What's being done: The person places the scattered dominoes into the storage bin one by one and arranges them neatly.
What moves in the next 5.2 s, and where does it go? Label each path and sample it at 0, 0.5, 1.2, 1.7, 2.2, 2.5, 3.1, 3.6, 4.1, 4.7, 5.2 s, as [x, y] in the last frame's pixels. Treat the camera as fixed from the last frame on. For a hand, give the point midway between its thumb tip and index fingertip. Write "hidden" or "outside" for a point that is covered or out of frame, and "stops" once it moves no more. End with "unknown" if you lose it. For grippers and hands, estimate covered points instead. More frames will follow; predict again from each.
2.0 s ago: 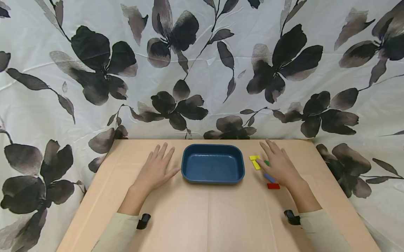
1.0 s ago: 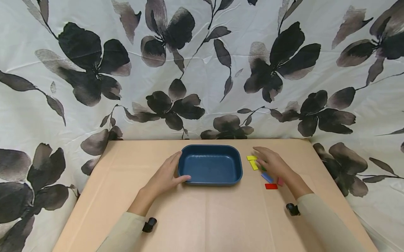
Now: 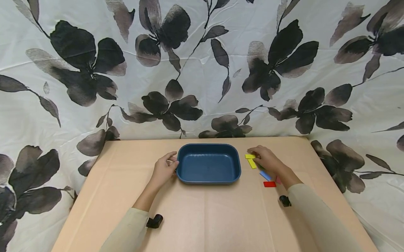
yellow domino: [250, 156] [250, 158] [251, 154] [240, 151] [224, 151] [216, 154] [201, 161] [195, 162] [189, 161] [187, 160] [186, 159]
right hand: [250, 156] [248, 159] [248, 155] [237, 152] [221, 153] [213, 156] [199, 163] [193, 164] [188, 162] [185, 161] [184, 161]

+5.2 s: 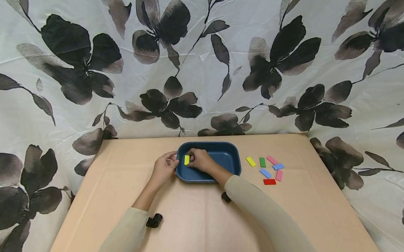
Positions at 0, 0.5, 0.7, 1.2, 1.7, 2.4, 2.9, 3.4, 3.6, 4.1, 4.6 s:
yellow domino: [251, 162] [251, 162] [251, 162] [251, 162] [251, 162] [251, 162] [251, 159] [250, 154] [249, 152] [242, 149] [223, 148]
right hand: [185, 161] [186, 159] [189, 156] [210, 149] [243, 146] [249, 159] [249, 161] [250, 156] [249, 154] [242, 151] [222, 150]

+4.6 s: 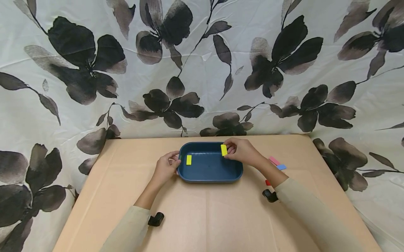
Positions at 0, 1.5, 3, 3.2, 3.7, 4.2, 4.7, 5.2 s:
yellow domino: [224, 150] [197, 155] [194, 163] stops
right hand: [223, 152] [195, 157] [192, 164] [192, 163] [197, 155] [224, 146] [259, 147] [272, 154]

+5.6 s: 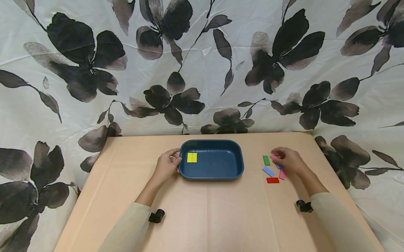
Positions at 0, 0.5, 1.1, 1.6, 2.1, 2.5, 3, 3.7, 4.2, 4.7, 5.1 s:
pink domino: [274, 157] [273, 156] [273, 155] [272, 152] [262, 147] [251, 144] [229, 151] [206, 158] [199, 162] stops
right hand: [272, 157] [271, 155] [272, 156] [273, 152] [262, 148] [250, 146] [228, 153] [204, 159] [197, 163] stops

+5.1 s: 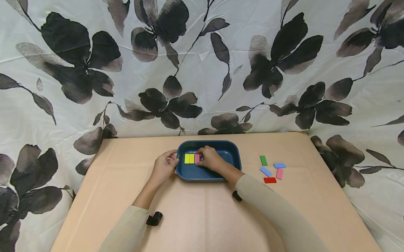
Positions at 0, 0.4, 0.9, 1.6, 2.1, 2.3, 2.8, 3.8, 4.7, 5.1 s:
pink domino: [280, 174] [280, 174] [280, 174] [280, 174] [280, 174] [280, 174] [280, 174] [288, 176] [274, 167] [254, 162]
right hand: [194, 160] [194, 160] [195, 161] [199, 159] [228, 150] [244, 151] [274, 161] [282, 175] [271, 166] [251, 161]

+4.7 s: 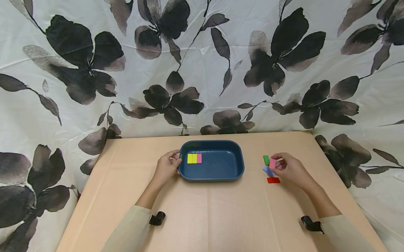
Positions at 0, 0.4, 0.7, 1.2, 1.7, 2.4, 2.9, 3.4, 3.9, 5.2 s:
pink domino: [273, 164] [254, 158] [236, 153] [216, 152] [208, 154] [204, 156] stops
right hand: [272, 166] [253, 160] [235, 155] [214, 153] [206, 156] [202, 157] [202, 157] [202, 157] [205, 154] [264, 162]

